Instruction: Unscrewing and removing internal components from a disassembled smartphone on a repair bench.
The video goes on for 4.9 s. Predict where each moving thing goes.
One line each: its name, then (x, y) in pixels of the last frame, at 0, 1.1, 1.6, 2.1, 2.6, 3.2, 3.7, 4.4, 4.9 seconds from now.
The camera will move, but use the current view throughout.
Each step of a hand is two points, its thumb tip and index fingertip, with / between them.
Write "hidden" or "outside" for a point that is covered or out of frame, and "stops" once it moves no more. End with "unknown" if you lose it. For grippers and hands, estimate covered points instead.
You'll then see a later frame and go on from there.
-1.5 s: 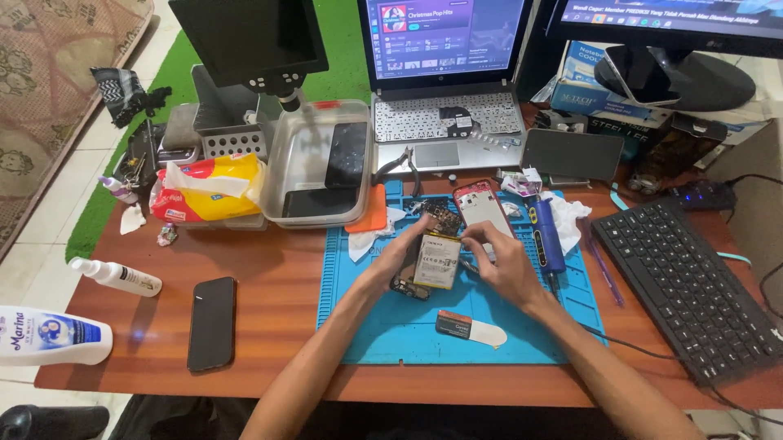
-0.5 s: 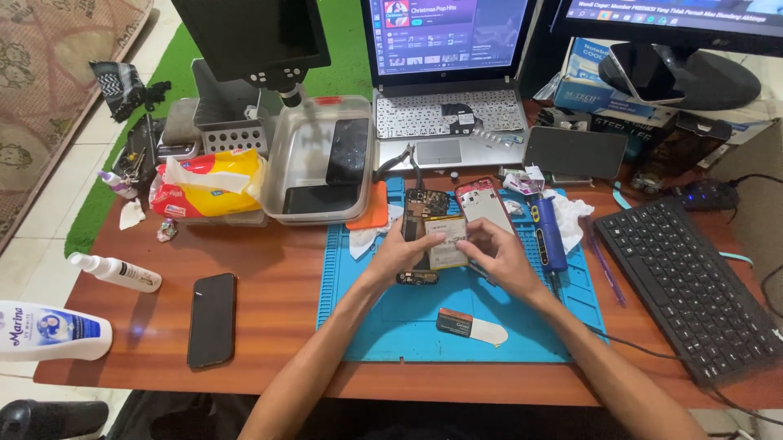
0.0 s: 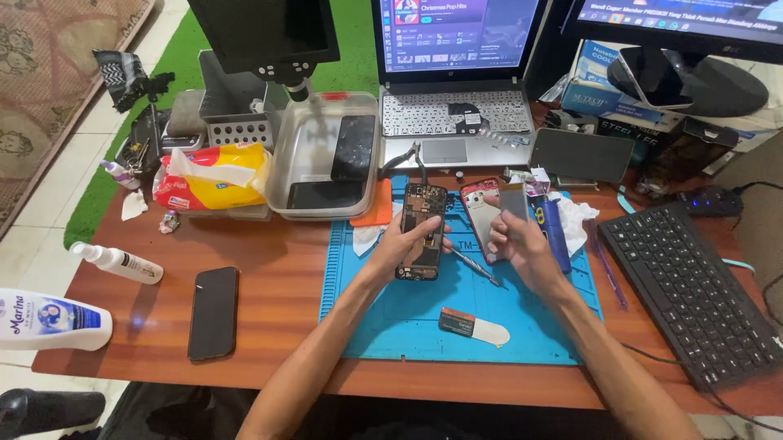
opened smartphone chassis: (421, 232) (418, 231) (419, 231) (424, 237) (431, 245) (437, 256) (438, 256) (448, 261) (448, 265)
white and yellow phone battery: (515, 208) (494, 222) stops
phone motherboard: (426, 200) (423, 198) (424, 198) (432, 204) (444, 213) (455, 225) (454, 223) (460, 225) (462, 229)
left hand: (448, 214)/(437, 218) (421, 200)/(435, 203) (421, 201)/(434, 204) (416, 197)/(446, 209) (427, 205)/(458, 218) (447, 222)/(471, 245) (448, 221)/(469, 243) (451, 228)/(455, 213) (455, 233)/(464, 218)
right hand: (507, 207)/(490, 210) (496, 226)/(507, 204) (488, 227)/(500, 206) (455, 246)/(457, 222) (465, 243)/(458, 234) (468, 241)/(467, 229) (464, 246)/(465, 239) stops

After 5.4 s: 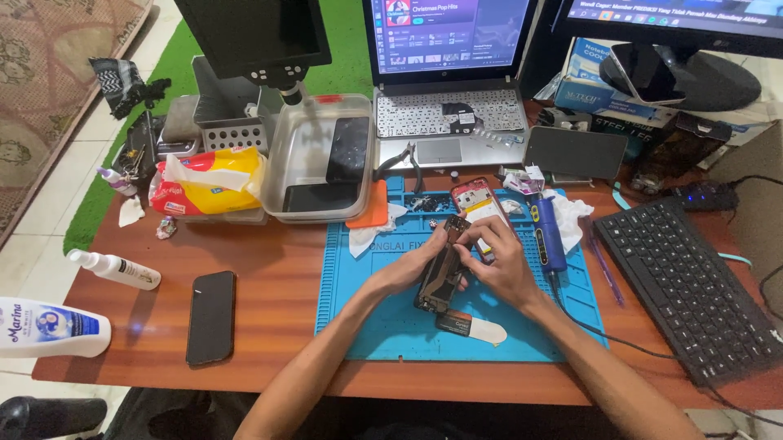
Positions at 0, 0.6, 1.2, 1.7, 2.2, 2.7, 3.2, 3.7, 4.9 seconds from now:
opened smartphone chassis: (442, 265) (440, 264) (441, 260) (430, 251) (433, 256) (431, 258) (431, 255) (401, 224) (411, 231)
phone motherboard: (456, 230) (456, 229) (455, 226) (446, 218) (453, 226) (456, 229) (454, 225) (485, 207) (465, 223)
left hand: (445, 243)/(466, 229) (440, 233)/(466, 235) (432, 224)/(466, 241) (426, 212)/(466, 232) (435, 219)/(471, 231) (441, 226)/(465, 220) (434, 221)/(458, 213) (405, 213)/(401, 202) (415, 223)/(413, 201)
right hand: (457, 248)/(460, 242) (456, 247)/(460, 241) (460, 242)/(462, 238) (475, 228)/(474, 223) (469, 234)/(469, 226) (469, 233)/(472, 230) (474, 231)/(476, 231) (502, 211)/(509, 200) (479, 223)/(486, 204)

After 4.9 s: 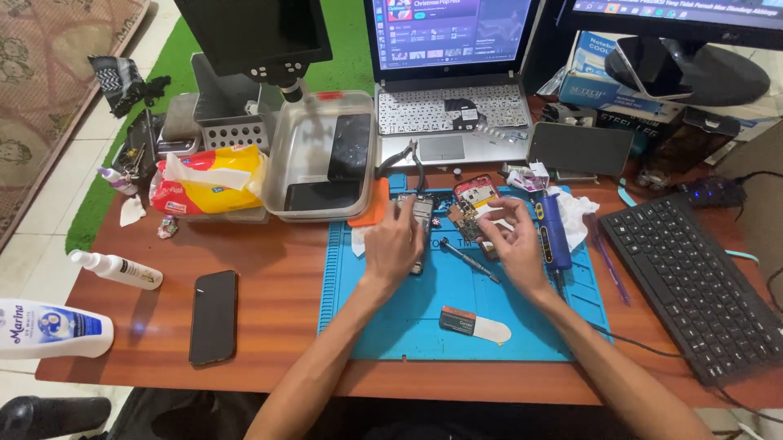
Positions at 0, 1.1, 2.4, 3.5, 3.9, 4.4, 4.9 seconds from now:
phone motherboard: (467, 221) (450, 232) (451, 238) (450, 233) stops
left hand: (417, 222)/(415, 199) (456, 240)/(452, 239) (461, 248)/(458, 240) (449, 235)/(448, 234) (447, 232)/(445, 234) stops
right hand: (482, 221)/(489, 202) (471, 235)/(465, 229) (465, 238)/(467, 230) (490, 218)/(493, 218) (503, 211)/(505, 212) (508, 229)/(486, 233) (497, 229)/(482, 209)

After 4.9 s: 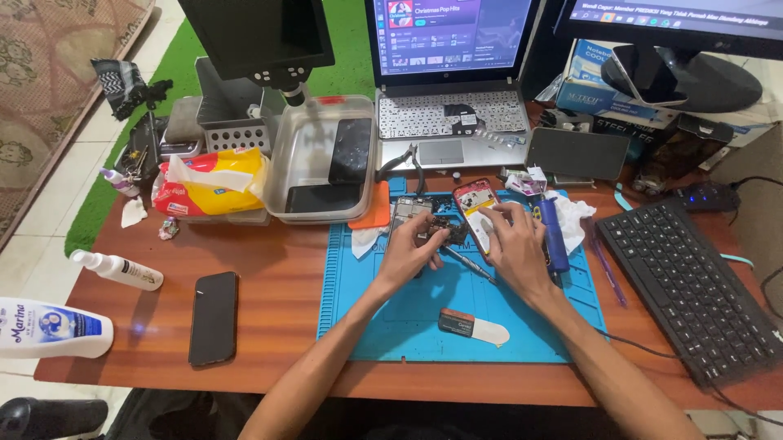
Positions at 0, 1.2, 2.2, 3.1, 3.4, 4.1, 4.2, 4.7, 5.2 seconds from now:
phone motherboard: (448, 231) (450, 238) stops
left hand: (444, 233)/(442, 236) (455, 243)/(451, 248) (453, 248)/(460, 241) (454, 249)/(461, 241) (454, 249)/(461, 243) (459, 249)/(464, 248) (457, 251)/(462, 250) (458, 248)/(466, 236) (457, 246)/(464, 234)
right hand: (496, 232)/(481, 212) (462, 242)/(462, 227) stops

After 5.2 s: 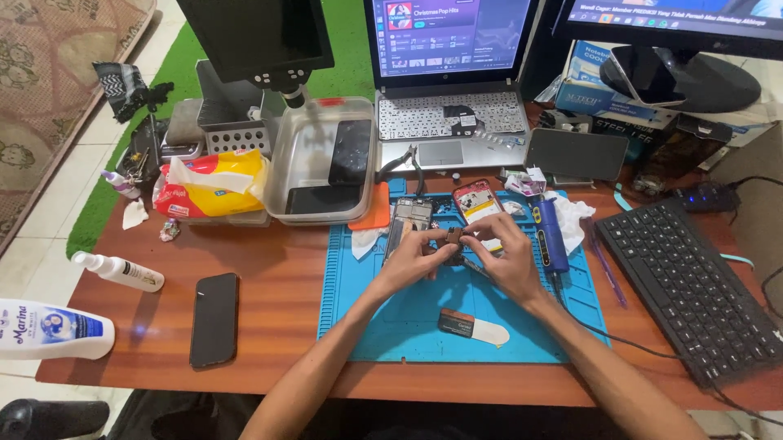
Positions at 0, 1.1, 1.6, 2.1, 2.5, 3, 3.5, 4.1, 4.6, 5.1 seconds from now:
phone motherboard: (451, 243) (453, 246) (445, 239) (444, 238) (443, 237) (444, 235) (445, 237) (446, 237) (466, 233) (484, 227)
left hand: (457, 247)/(464, 235) (458, 249)/(465, 241) (446, 243)/(451, 233) (445, 244)/(450, 233) (443, 244)/(448, 236) (445, 243)/(449, 233) (446, 243)/(450, 236) (448, 243)/(453, 238) (447, 226)/(451, 232) (441, 189)/(438, 187)
right hand: (462, 240)/(465, 232) (465, 242)/(466, 240) (476, 232)/(477, 229) (482, 220)/(470, 233) (530, 207)/(491, 244) (520, 206)/(487, 203) (494, 214)/(484, 229) (474, 226)/(468, 225) (470, 231)/(469, 229) (488, 222)/(484, 216)

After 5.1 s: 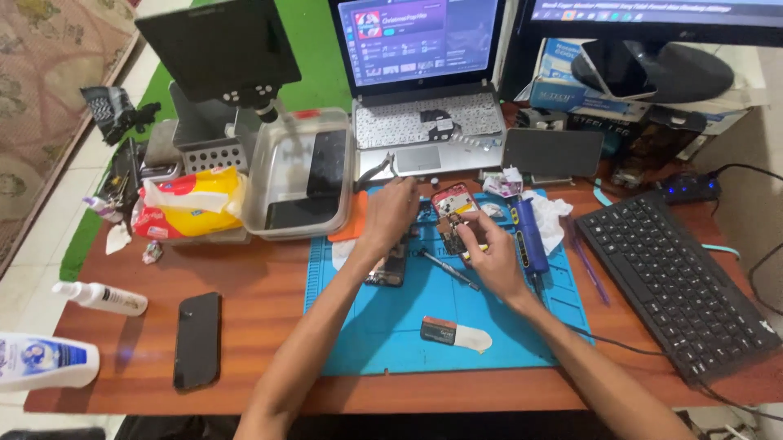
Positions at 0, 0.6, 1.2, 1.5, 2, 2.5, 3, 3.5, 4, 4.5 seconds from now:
phone motherboard: (455, 232) (460, 231) (459, 225) (477, 216) (457, 222) (425, 239) (421, 246) stops
left hand: (417, 195)/(413, 193) (430, 191)/(421, 187) (421, 196)/(418, 187) (425, 189)/(421, 183) (443, 199)/(436, 218) (430, 245)/(430, 243) (432, 256)/(438, 244) stops
right hand: (458, 227)/(455, 221) (460, 224)/(455, 218) (467, 220)/(462, 214) (486, 209)/(483, 203) (461, 220)/(462, 206) (438, 243)/(436, 231) (434, 247)/(432, 241) (431, 247)/(431, 241) (436, 247)/(437, 243) (443, 241)/(445, 242)

